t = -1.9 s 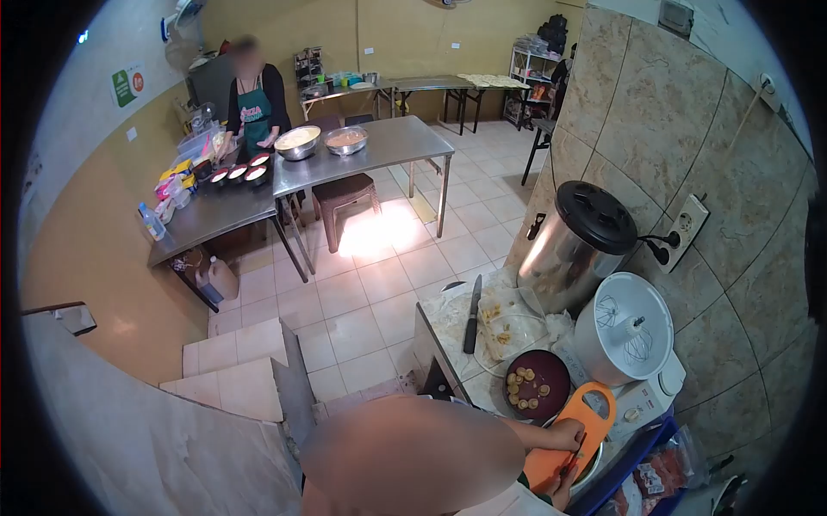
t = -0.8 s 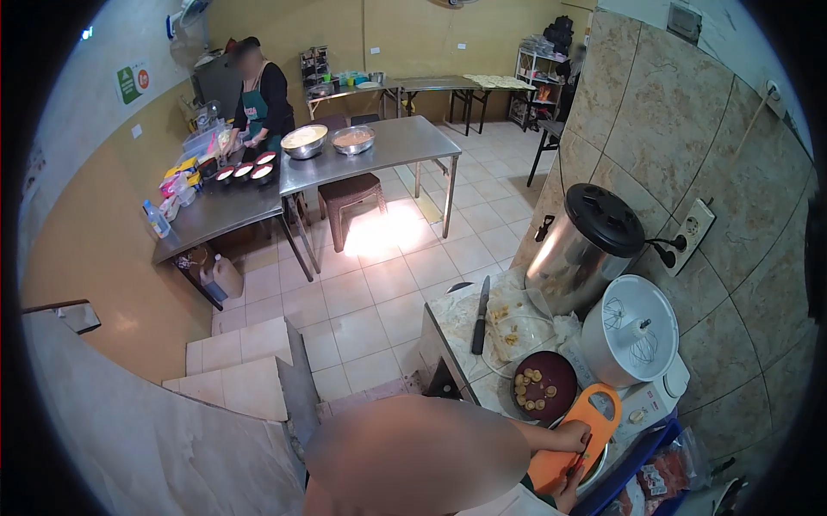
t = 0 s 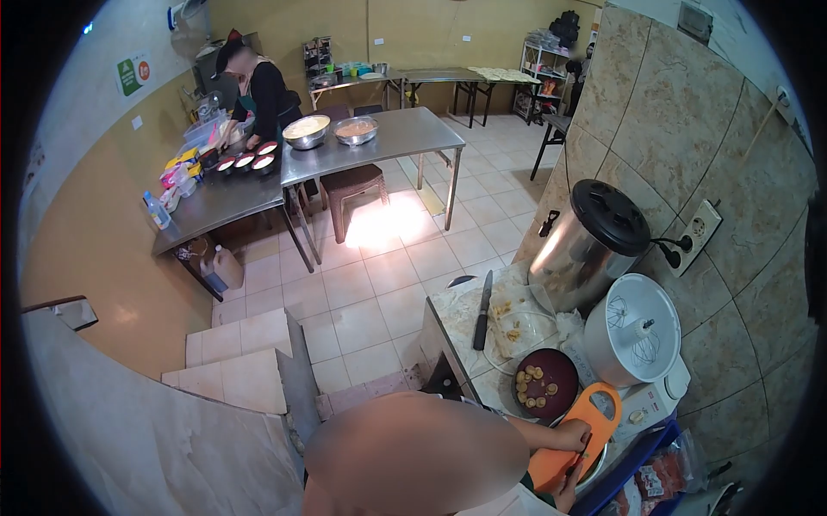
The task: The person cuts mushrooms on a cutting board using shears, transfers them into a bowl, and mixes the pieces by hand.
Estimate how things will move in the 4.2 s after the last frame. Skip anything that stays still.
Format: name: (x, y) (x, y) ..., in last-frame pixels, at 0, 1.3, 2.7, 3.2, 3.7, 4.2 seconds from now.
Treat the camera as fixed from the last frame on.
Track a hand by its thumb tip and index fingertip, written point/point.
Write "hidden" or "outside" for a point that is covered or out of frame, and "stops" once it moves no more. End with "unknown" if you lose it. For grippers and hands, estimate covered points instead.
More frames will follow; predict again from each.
red-handled cutting blade: (576, 467) (570, 475) (570, 474) (567, 471) (563, 490) (560, 495)
left hand: (580, 448)/(578, 442) (582, 447)/(577, 442) (580, 446)/(577, 442) (579, 447)/(576, 442) (587, 457)/(593, 451) (596, 468)/(598, 467)
right hand: (563, 476)/(585, 461) (548, 503)/(570, 487) (550, 497)/(573, 481) (549, 489)/(570, 474) (538, 515)/(563, 499) outside/(560, 503)

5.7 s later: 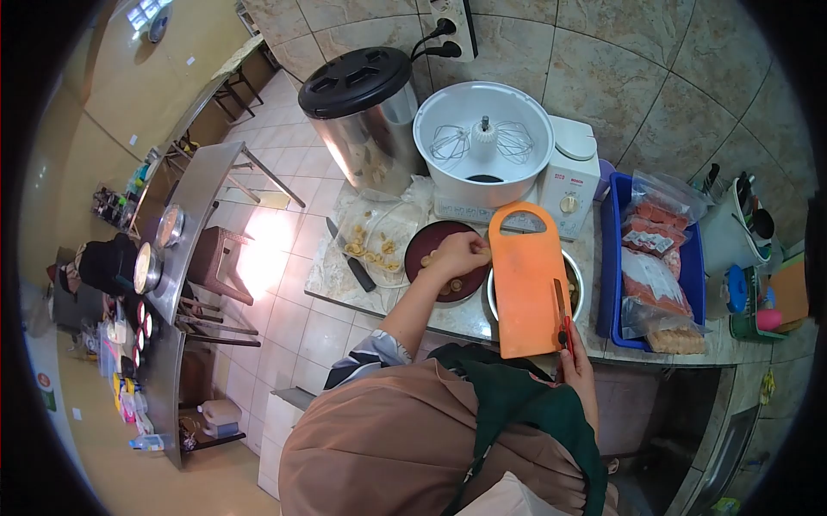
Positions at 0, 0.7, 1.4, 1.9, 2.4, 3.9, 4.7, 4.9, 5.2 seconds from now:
red-handled cutting blade: (565, 322) (562, 315) (556, 300) (561, 317) (552, 295) (559, 315) (551, 300) (555, 313) (562, 330)
small brown mushroom: (479, 249) (539, 275) (548, 276) stops
left hand: (485, 259)/(479, 250) (551, 279)/(545, 273) (549, 278)/(540, 277) (547, 278)/(538, 277) (545, 278)/(538, 276) (542, 277)/(536, 276) (543, 278)/(537, 277) (542, 278)/(536, 275) (549, 283)/(546, 266)
right hand: (565, 350)/(572, 322) (562, 344)/(572, 315) (554, 331)/(562, 300) (561, 354)/(570, 323) (552, 327)/(559, 297) (561, 353)/(568, 323) (553, 330)/(557, 302) (557, 345)/(561, 318) (566, 363)/(571, 334)

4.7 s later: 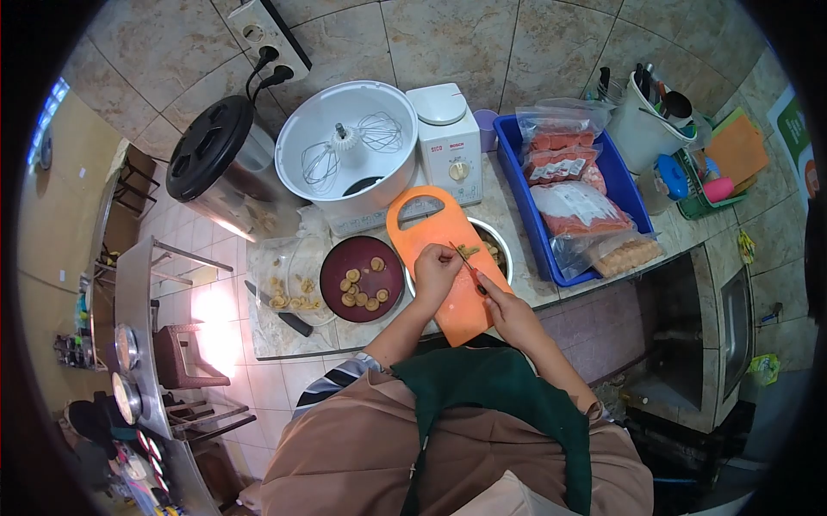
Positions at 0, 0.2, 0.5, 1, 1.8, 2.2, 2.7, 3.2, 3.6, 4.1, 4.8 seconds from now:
red-handled cutting blade: (474, 275) (483, 286) (497, 300) (505, 310) (507, 300) (502, 301) (497, 300) (492, 290) (481, 277) (491, 292) (481, 278)
small brown mushroom: (377, 263) (377, 263) (377, 263) (377, 263) hidden hidden (412, 251) (464, 253) (467, 252) stops
left hand: (458, 256)/(452, 257) (457, 256)/(451, 255) (466, 259)/(458, 243) (492, 247)/(501, 240) (370, 257)/(363, 244) (383, 270)/(373, 261) (415, 258)/(404, 247) (468, 260)/(461, 251) (467, 256)/(457, 260) stops
right hand: (489, 302)/(481, 274) (499, 315)/(491, 288) (516, 329)/(509, 300) (521, 342)/(514, 313) (525, 327)/(517, 298) (520, 328)/(513, 300) (515, 329)/(507, 300) (504, 318)/(501, 289) (493, 311)/(490, 279) (504, 327)/(501, 295) (492, 308)/(488, 277)

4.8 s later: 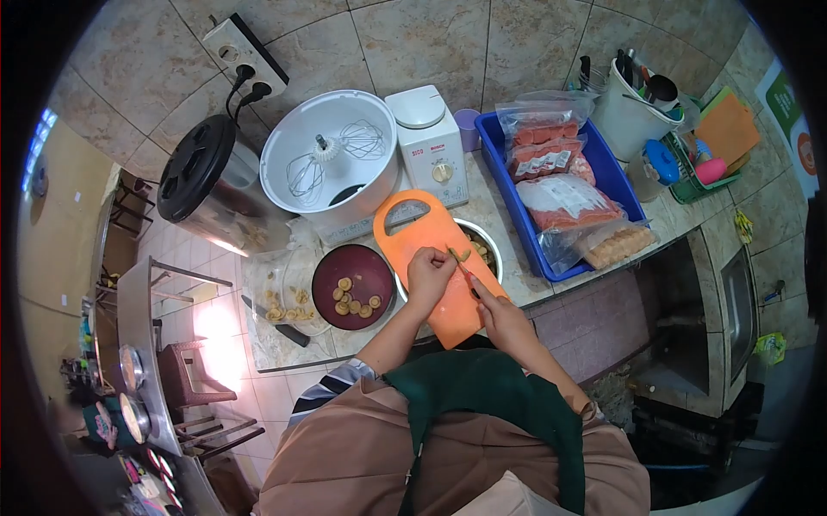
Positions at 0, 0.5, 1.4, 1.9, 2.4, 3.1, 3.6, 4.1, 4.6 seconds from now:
red-handled cutting blade: (469, 279) (480, 290) (469, 281) (479, 293) (465, 279) (489, 298) (529, 283) (554, 279) (563, 281)
left hand: (452, 259)/(445, 263) (451, 259)/(445, 263) (450, 261)/(445, 262) (449, 261)/(444, 262) (449, 262)/(445, 264) (453, 264)/(447, 254) (462, 262)/(446, 247) (480, 254)/(465, 240) (482, 250)/(477, 247)
right hand: (482, 308)/(476, 278) (500, 327)/(492, 298) (486, 312)/(478, 283) (497, 323)/(490, 293) (483, 307)/(474, 280) (504, 320)/(497, 294) (553, 299)/(541, 275) (586, 294)/(566, 272) (594, 298)/(573, 276)

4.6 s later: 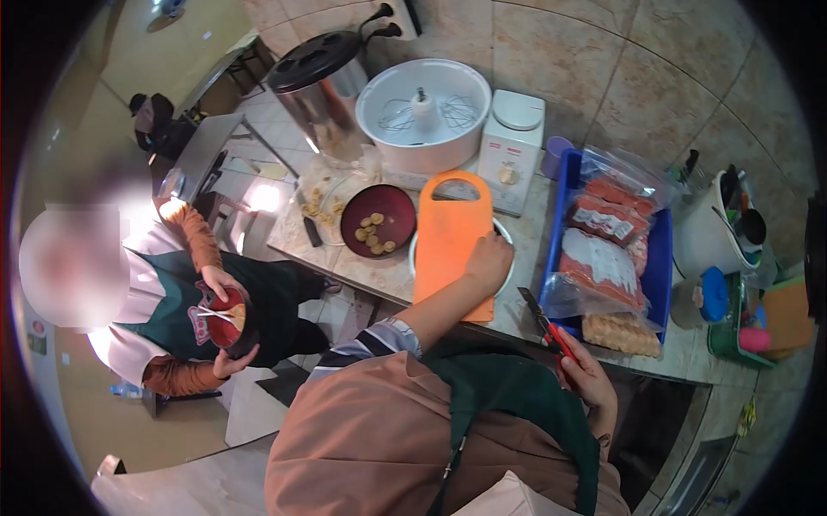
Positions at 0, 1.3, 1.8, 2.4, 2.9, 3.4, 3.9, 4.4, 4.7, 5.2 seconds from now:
red-handled cutting blade: (547, 326) (495, 290) (483, 270) (468, 268) (472, 274) (466, 270) (472, 280) (462, 263) (468, 274) (465, 274)
small brown mushroom: hidden (416, 207) (456, 242) (459, 242) stops
left hand: (501, 259)/(499, 255) (419, 217)/(418, 202) (452, 248)/(451, 238) (460, 240)/(451, 239) (459, 244)/(451, 245) (456, 244)/(450, 245) stops
right hand: (563, 361)/(559, 330) (507, 325)/(507, 297) (488, 301)/(492, 272) (474, 302)/(474, 269) (478, 311)/(478, 280) (474, 309)/(473, 276) (478, 318)/(479, 287) (468, 297)/(468, 266) (476, 312)/(476, 281) (473, 311)/(475, 279)

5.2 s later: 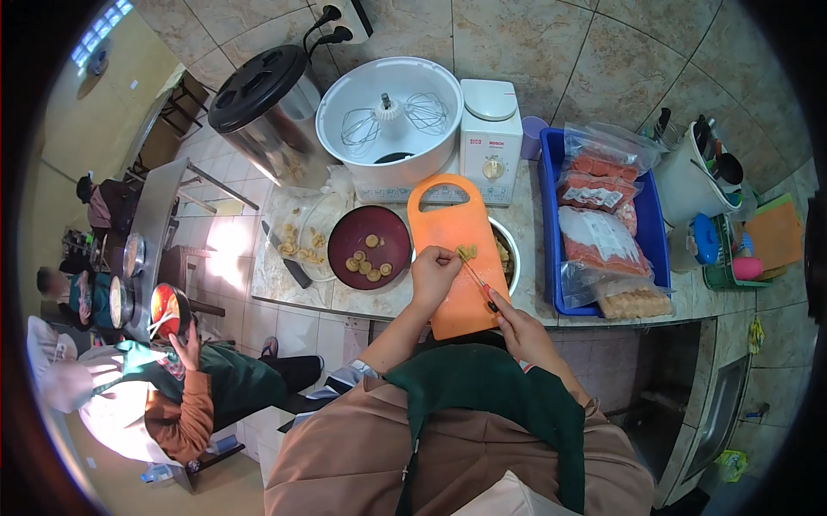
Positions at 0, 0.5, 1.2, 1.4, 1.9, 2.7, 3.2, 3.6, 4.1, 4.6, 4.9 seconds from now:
red-handled cutting blade: (482, 286) (485, 287) (544, 302) (556, 301) (541, 294) (515, 283) (509, 284) (480, 276) (447, 239) stops
left hand: (456, 257)/(450, 259) (457, 260)/(451, 256) (507, 266)/(506, 257) (514, 268)/(512, 260) (440, 238)/(438, 227) (359, 254)/(357, 251) (380, 261)/(376, 249) (353, 236)/(342, 232) (276, 292)/(287, 297) (268, 287)/(277, 302) (309, 281)/(303, 281)
right hand: (499, 320)/(493, 290) (501, 320)/(494, 289) (557, 337)/(555, 307) (565, 337)/(565, 306) unknown

